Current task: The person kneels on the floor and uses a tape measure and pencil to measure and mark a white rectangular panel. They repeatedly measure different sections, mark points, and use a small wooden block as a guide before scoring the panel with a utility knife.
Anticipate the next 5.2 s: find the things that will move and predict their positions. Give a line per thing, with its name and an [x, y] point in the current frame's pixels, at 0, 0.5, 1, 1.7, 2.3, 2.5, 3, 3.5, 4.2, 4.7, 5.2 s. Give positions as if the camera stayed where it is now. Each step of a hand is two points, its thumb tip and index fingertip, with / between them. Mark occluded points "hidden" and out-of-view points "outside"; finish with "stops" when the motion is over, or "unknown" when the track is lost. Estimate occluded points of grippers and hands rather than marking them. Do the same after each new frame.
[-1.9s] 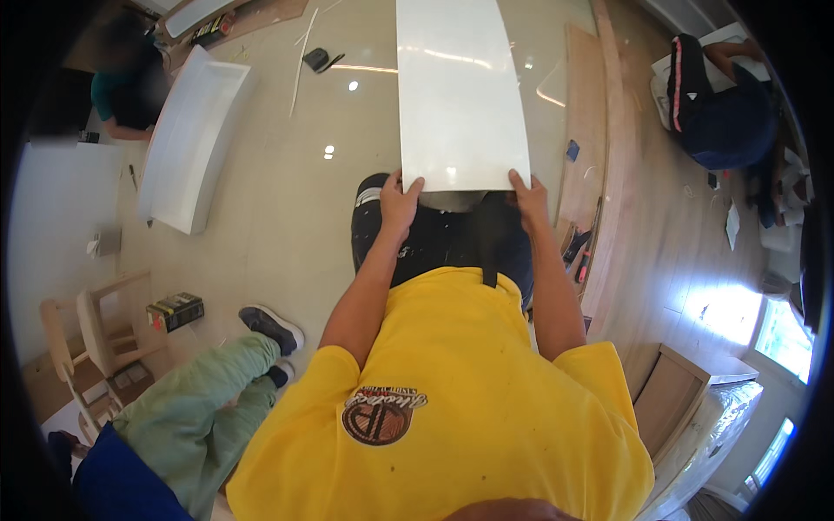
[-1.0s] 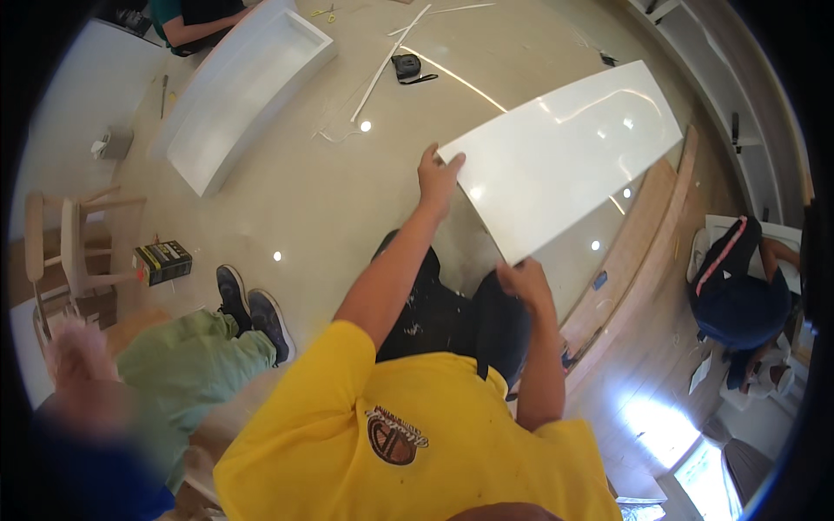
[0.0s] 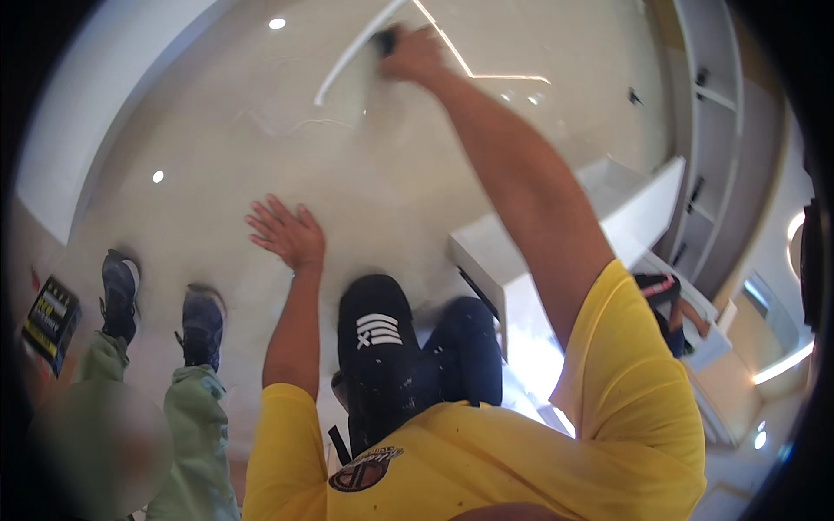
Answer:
drawer with plain glossy white front panel: [612, 247] [612, 247] [579, 240] [576, 258] [555, 231] stops
black tape measure with green blade: [388, 42] [492, 450] [504, 434] [523, 427] [491, 416] [500, 398] [498, 369] [478, 354] [549, 262] [544, 257] [552, 257]
left hand: [300, 206]/[267, 194] [385, 270]/[362, 238] [497, 282]/[478, 242] [467, 371]/[452, 334] [500, 407]/[506, 393] [499, 402]/[502, 387] [487, 373]/[479, 351] [440, 359]/[427, 350] [408, 285]/[385, 269] [407, 279]/[377, 263] [416, 277]/[386, 262]
right hand: [386, 64]/[398, 32] [526, 444]/[464, 430] [521, 437]/[521, 417] [525, 442]/[534, 418] [481, 440]/[516, 418] [491, 421]/[513, 393] [499, 393]/[505, 372] [480, 381]/[475, 362] [539, 266]/[536, 251] [528, 265]/[535, 256] [528, 263]/[536, 246]

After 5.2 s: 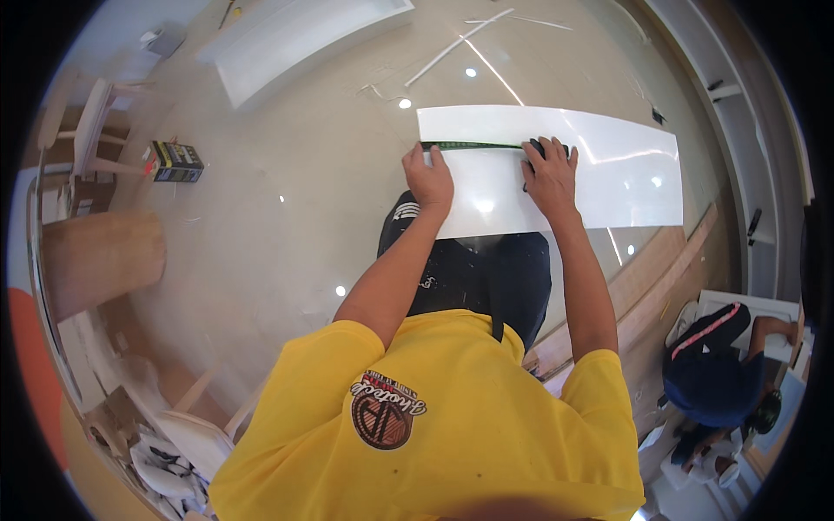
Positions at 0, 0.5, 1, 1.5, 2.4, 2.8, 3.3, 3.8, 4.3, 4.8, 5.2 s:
black tape measure with green blade: [542, 154] [545, 154] [539, 151] [535, 153] [497, 110] [426, 106] [365, 106] [374, 127] [514, 143] [533, 151] [536, 156]
yellow pencil: hidden hidden hidden hidden [665, 309] [665, 309] [665, 306] [654, 326] [580, 209] [535, 143] [538, 147]
left hand: [436, 148]/[421, 144] [444, 149]/[423, 142] [438, 149]/[416, 143] [432, 146]/[414, 138] [409, 116]/[394, 115] [371, 119]/[353, 126] [354, 120]/[334, 132] [335, 141]/[332, 134] [406, 139]/[405, 134] [428, 144]/[422, 139] [431, 144]/[424, 140]
right hand: [527, 165]/[527, 144] [528, 165]/[526, 140] [521, 162]/[518, 144] [508, 185]/[517, 158] [562, 340]/[559, 333] [624, 326]/[623, 326] [658, 312]/[660, 312] [645, 327]/[644, 329] [560, 212]/[576, 197] [517, 166]/[551, 133] [525, 171]/[549, 144]

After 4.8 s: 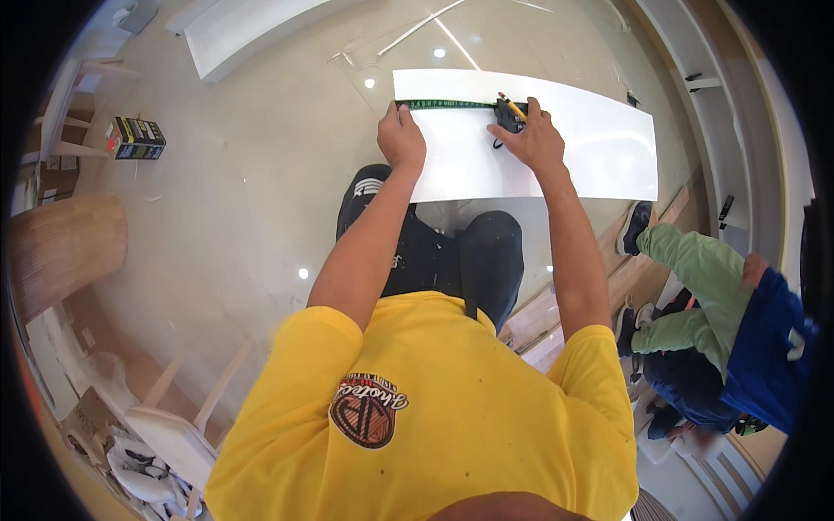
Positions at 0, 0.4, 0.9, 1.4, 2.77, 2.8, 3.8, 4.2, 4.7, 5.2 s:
black tape measure with green blade: [511, 116] [514, 121] [526, 131] [523, 134] [524, 156] [522, 156] [473, 38] stops
yellow pencil: [513, 108] [516, 113] [514, 120] [508, 129] [504, 145] [503, 145] [449, 25] stops
white drawer with plywood-framed front: [254, 26] [254, 26] [254, 26] [254, 26] outside outside [262, 44] stops
left hand: [403, 106]/[396, 102] [406, 106]/[398, 103] [409, 115]/[402, 107] [401, 121]/[397, 120] [264, 4]/[264, 2] [267, 13]/[267, 9] [206, 96]/[194, 108] [364, 28]/[361, 15] [364, 34]/[365, 21] [365, 36]/[363, 22]
right hand: [494, 130]/[529, 100] [502, 137]/[526, 112] [510, 147]/[530, 118] [511, 151]/[517, 116] [513, 166]/[515, 147] [512, 166]/[514, 147] [463, 42]/[463, 33] [469, 39]/[467, 30] [462, 44]/[461, 32] [463, 45]/[463, 33]

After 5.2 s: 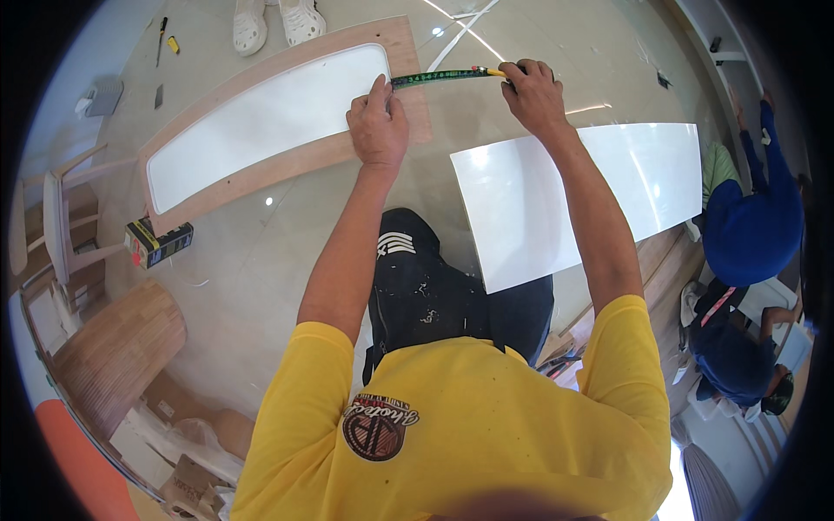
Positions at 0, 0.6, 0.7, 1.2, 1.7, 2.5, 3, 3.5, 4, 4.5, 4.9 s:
black tape measure with green blade: [519, 76] [529, 76] [528, 80] [518, 81] [524, 83] [590, 167] [586, 207] [584, 205] [584, 207] [588, 208] [587, 219]
yellow pencil: [494, 72] [504, 75] [503, 77] [483, 80] [490, 81] [566, 150] [557, 202] [553, 200] [554, 204] [590, 223] [542, 224]
left hand: [395, 99]/[386, 79] [365, 88]/[358, 72] [313, 74]/[321, 56] outside [159, 12]/[152, 6] unknown
right hand: [507, 86]/[505, 69] [515, 87]/[510, 70] [514, 91]/[510, 74] [496, 90]/[491, 74] [505, 94]/[501, 76] [574, 175]/[574, 152] [570, 218]/[565, 199] [566, 213]/[562, 195] [564, 213]/[561, 195] [572, 226]/[577, 215] [523, 227]/[520, 220]

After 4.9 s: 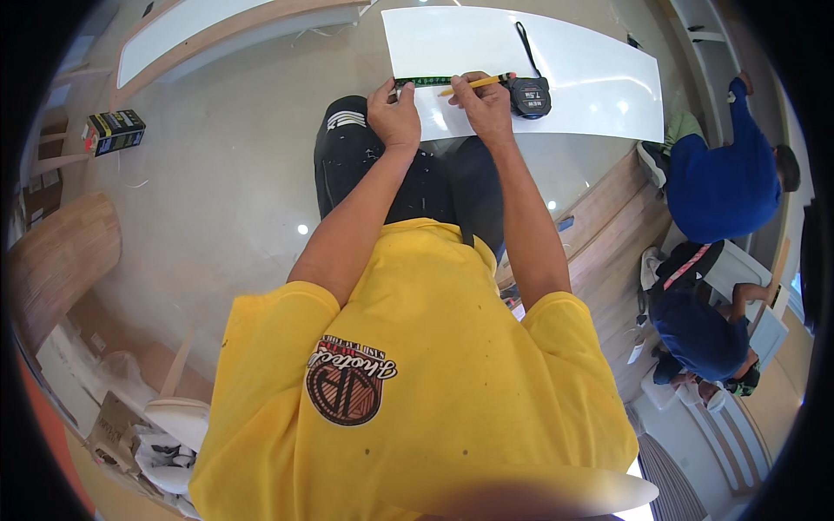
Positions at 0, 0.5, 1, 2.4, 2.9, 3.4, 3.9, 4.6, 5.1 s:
yellow pencil: [474, 85] [502, 77] [507, 88] [473, 91] [467, 96] [468, 93] [468, 93] [470, 89] [509, 103]
right hand: [452, 81]/[452, 84] [485, 74]/[494, 58] [503, 91]/[497, 81] [444, 83]/[444, 83] [440, 89]/[443, 87] [438, 87]/[443, 86] [438, 88]/[442, 87] [444, 86]/[445, 86] [502, 99]/[495, 83]

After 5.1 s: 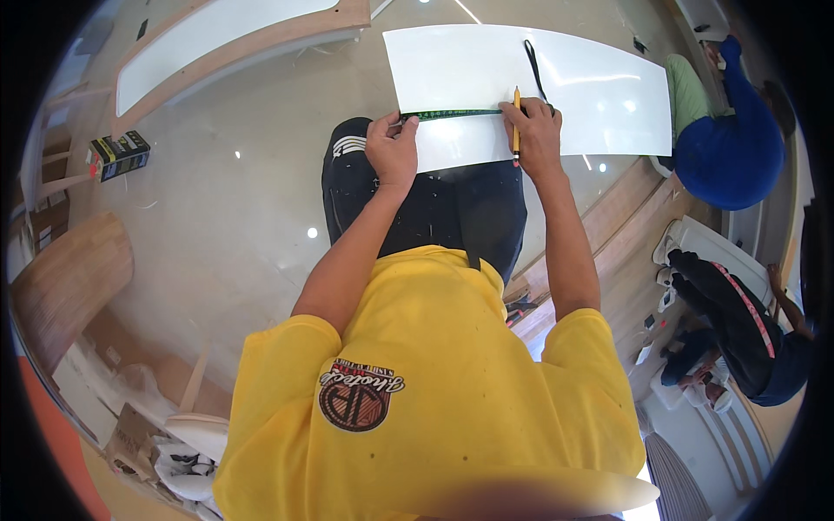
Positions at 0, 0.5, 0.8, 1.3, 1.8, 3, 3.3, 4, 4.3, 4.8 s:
black tape measure with green blade: [534, 115] [525, 70] [527, 74] [526, 82] [522, 83] [522, 82] [522, 82] [513, 74] [511, 64] [522, 270]
yellow pencil: [516, 126] [505, 80] [504, 83] [504, 101] [475, 93] [470, 91] [470, 90] [526, 85] [493, 73] [564, 280]
left hand: [413, 121]/[400, 115] [404, 74]/[389, 72] [402, 75]/[390, 74] [403, 79]/[392, 74] [403, 78]/[393, 72] [401, 76]/[394, 69] [401, 76]/[395, 68] [401, 75]/[391, 69] [397, 87]/[392, 81] [413, 107]/[406, 104]
right hand: [509, 122]/[502, 105] [499, 75]/[494, 64] [500, 78]/[493, 68] [487, 79]/[486, 61] [443, 83]/[442, 79] [439, 81]/[439, 79] [439, 81]/[439, 80] [505, 84]/[512, 61] [492, 74]/[482, 61] [534, 250]/[524, 244]

